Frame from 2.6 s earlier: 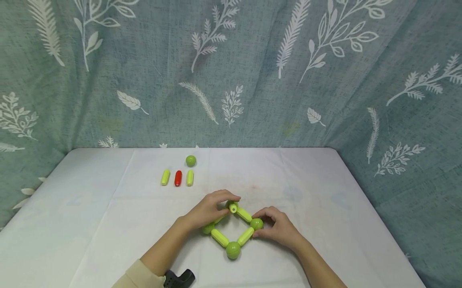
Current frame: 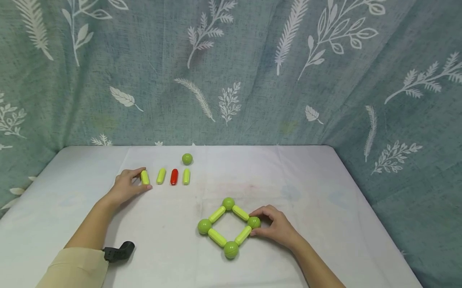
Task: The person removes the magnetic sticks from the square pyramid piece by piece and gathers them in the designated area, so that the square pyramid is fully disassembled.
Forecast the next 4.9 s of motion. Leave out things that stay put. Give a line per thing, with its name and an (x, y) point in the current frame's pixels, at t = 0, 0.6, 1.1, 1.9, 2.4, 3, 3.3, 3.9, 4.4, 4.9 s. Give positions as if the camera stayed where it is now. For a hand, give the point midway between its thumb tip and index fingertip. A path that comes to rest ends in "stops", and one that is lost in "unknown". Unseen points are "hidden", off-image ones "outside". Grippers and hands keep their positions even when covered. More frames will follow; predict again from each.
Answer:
green magnetic ball: (204, 227) (204, 227) (204, 227) (204, 227) (203, 231) (191, 228) (188, 216) (174, 171) (173, 160) (176, 158)
left hand: (142, 176) (142, 173) (132, 178) (184, 224) (201, 233) (195, 228) (189, 215) (171, 170) (167, 158) (169, 155)

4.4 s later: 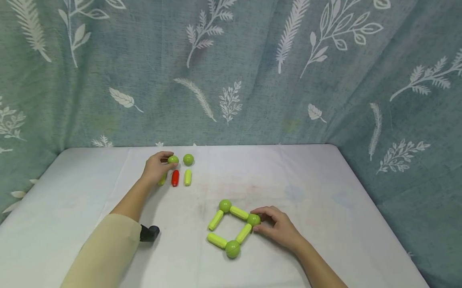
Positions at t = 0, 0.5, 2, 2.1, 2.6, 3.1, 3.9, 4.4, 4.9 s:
lime green magnetic stick: (216, 220) (216, 220) (216, 219) (216, 219) (211, 223) (196, 216) (185, 202) stops
left hand: (168, 159) (169, 156) (214, 212) (214, 213) (210, 210) (196, 211) (179, 201) stops

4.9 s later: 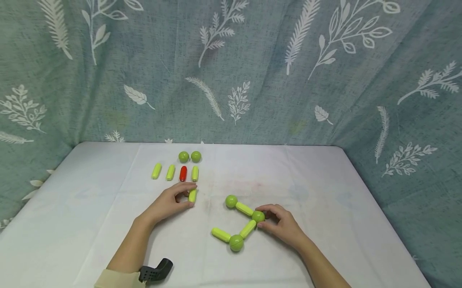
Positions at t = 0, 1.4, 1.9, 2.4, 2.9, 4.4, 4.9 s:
lime green magnetic stick: (221, 234) (221, 234) (222, 234) (222, 235) (221, 233) (179, 193) (179, 193)
left hand: (188, 195) (192, 196) (218, 230) (224, 241) (222, 234) (175, 193) (174, 192)

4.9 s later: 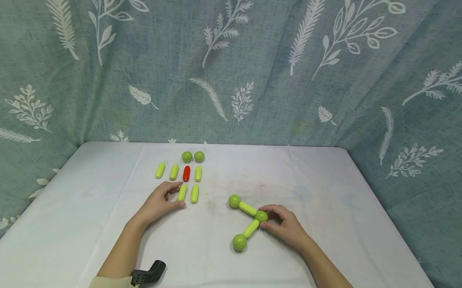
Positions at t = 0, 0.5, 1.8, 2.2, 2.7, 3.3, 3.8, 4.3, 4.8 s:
green magnetic ball: (235, 201) (235, 201) (219, 205) (196, 181) (171, 158) (172, 155) (175, 160) stops
left hand: (177, 192) (195, 196) (222, 203) (193, 176) (166, 155) (167, 153) (167, 151) (165, 157) (194, 189)

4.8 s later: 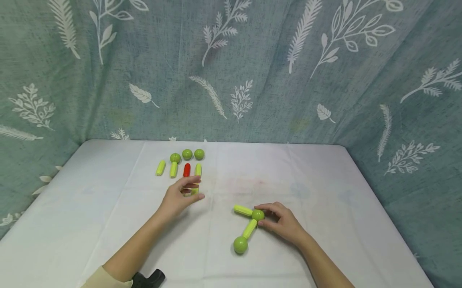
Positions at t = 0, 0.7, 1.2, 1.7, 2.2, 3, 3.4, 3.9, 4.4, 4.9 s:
green magnetic ball: (240, 245) (241, 245) (238, 248) (183, 205) (156, 157) (153, 152) stops
left hand: (194, 186) (237, 248) (235, 251) (180, 204) (151, 154) (159, 149) (172, 156) (171, 155) (172, 155) (166, 159)

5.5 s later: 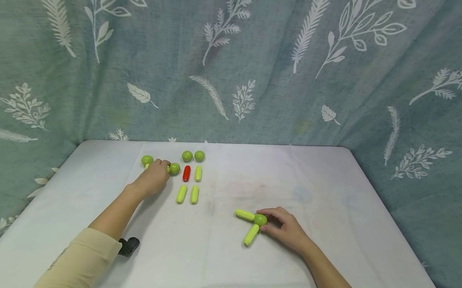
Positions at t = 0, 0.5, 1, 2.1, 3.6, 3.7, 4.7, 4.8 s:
green magnetic ball: (174, 169) (174, 169) (174, 169) (174, 169) (173, 158) stops
lime green magnetic stick: (167, 169) (165, 172) (164, 174) (159, 189) (168, 192) stops
left hand: (158, 170) (158, 173) (158, 175) (156, 186) (169, 158) (170, 156) stops

